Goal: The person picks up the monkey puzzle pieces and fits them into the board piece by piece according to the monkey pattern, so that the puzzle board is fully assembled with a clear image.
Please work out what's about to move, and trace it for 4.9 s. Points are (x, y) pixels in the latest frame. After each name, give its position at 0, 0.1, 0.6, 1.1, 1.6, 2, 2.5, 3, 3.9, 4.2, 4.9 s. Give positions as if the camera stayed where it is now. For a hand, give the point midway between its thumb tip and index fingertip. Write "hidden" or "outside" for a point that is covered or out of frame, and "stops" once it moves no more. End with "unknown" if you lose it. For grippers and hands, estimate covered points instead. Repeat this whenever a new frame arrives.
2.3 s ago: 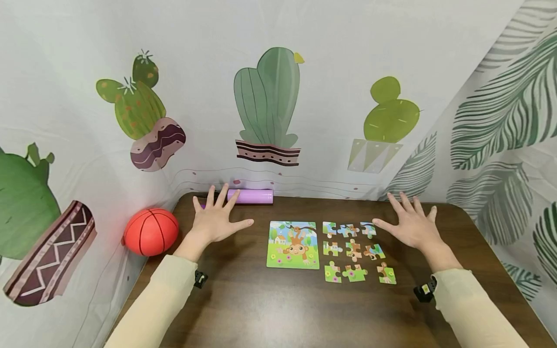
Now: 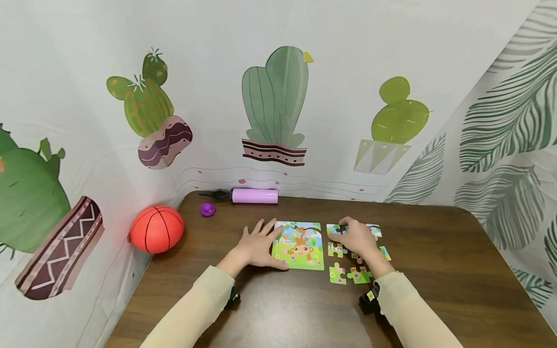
sky and leaves corner puzzle piece: (332, 229) (332, 229) (332, 229) (332, 228) (331, 229) (331, 229) (309, 230) (288, 229) (282, 227) stops
right hand: (336, 230) (336, 231) (335, 230) (335, 229) (337, 227) (336, 226) (313, 227) (293, 228) (289, 226) (293, 226) (344, 221)

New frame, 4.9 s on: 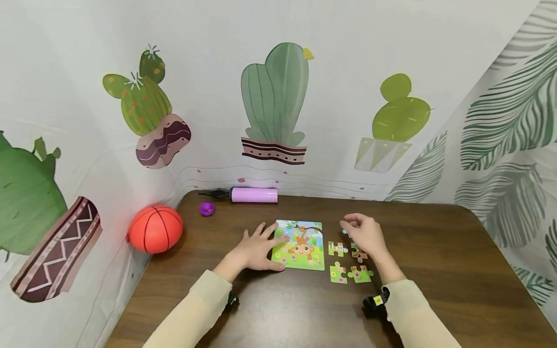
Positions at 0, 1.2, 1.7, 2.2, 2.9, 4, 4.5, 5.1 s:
branch and monkey legs puzzle piece: (347, 232) (353, 229) (353, 229) (354, 228) (354, 230) (314, 229) (299, 229) (297, 229)
right hand: (344, 220) (355, 228) (356, 230) (357, 229) (360, 225) (324, 225) (307, 226) (304, 226)

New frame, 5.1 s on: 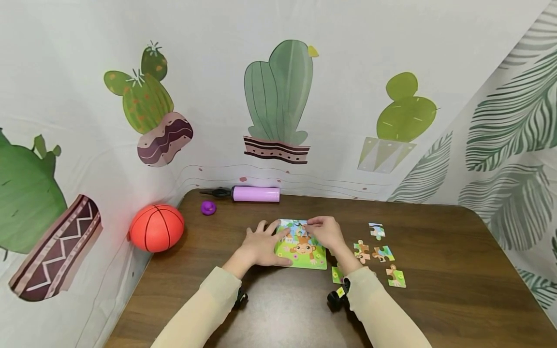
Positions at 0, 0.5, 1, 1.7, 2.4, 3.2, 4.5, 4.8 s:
right hand: (307, 226) (308, 227) (314, 229) (318, 225) (374, 224) (378, 227) (380, 230) (381, 231)

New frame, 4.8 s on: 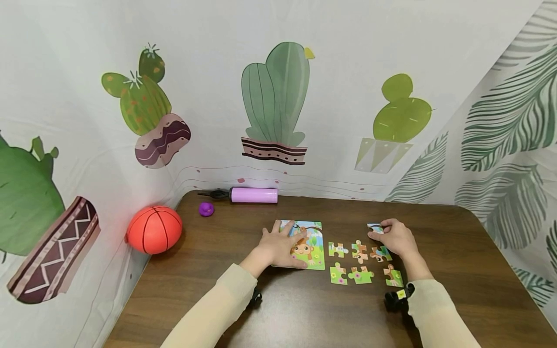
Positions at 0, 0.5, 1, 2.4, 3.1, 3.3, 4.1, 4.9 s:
sky and branch corner puzzle piece: (375, 229) (374, 232) (367, 228) (312, 231) stops
right hand: (378, 231) (380, 229) (372, 224) (319, 227) (319, 228) (319, 229) (331, 230) (340, 247)

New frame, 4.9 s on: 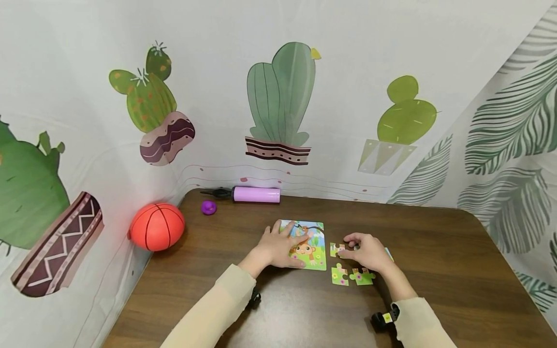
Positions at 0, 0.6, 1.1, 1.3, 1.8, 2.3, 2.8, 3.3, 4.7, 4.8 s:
white fence puzzle piece: (338, 249) (339, 249) (339, 249) (339, 248) (338, 249) (338, 249) (337, 249) (336, 249) (288, 241) (287, 241)
left hand: (309, 250) (304, 251) (298, 251) (298, 251) (293, 252) (287, 251) stops
right hand: (342, 247) (342, 251) (343, 252) (343, 251) (342, 251) (343, 250) (344, 249) (343, 248) (297, 239) (295, 239)

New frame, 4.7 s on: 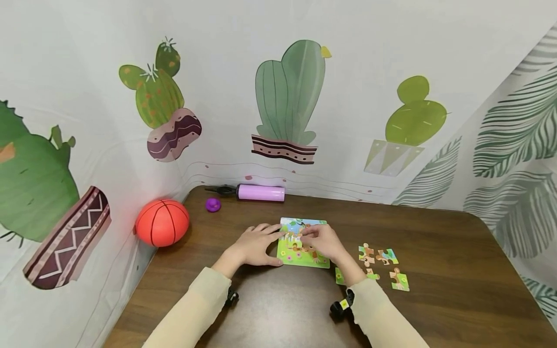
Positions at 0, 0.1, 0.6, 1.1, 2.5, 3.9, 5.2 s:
right hand: (302, 238) (299, 238) (295, 237) (296, 236) (326, 237) (368, 256) (368, 255)

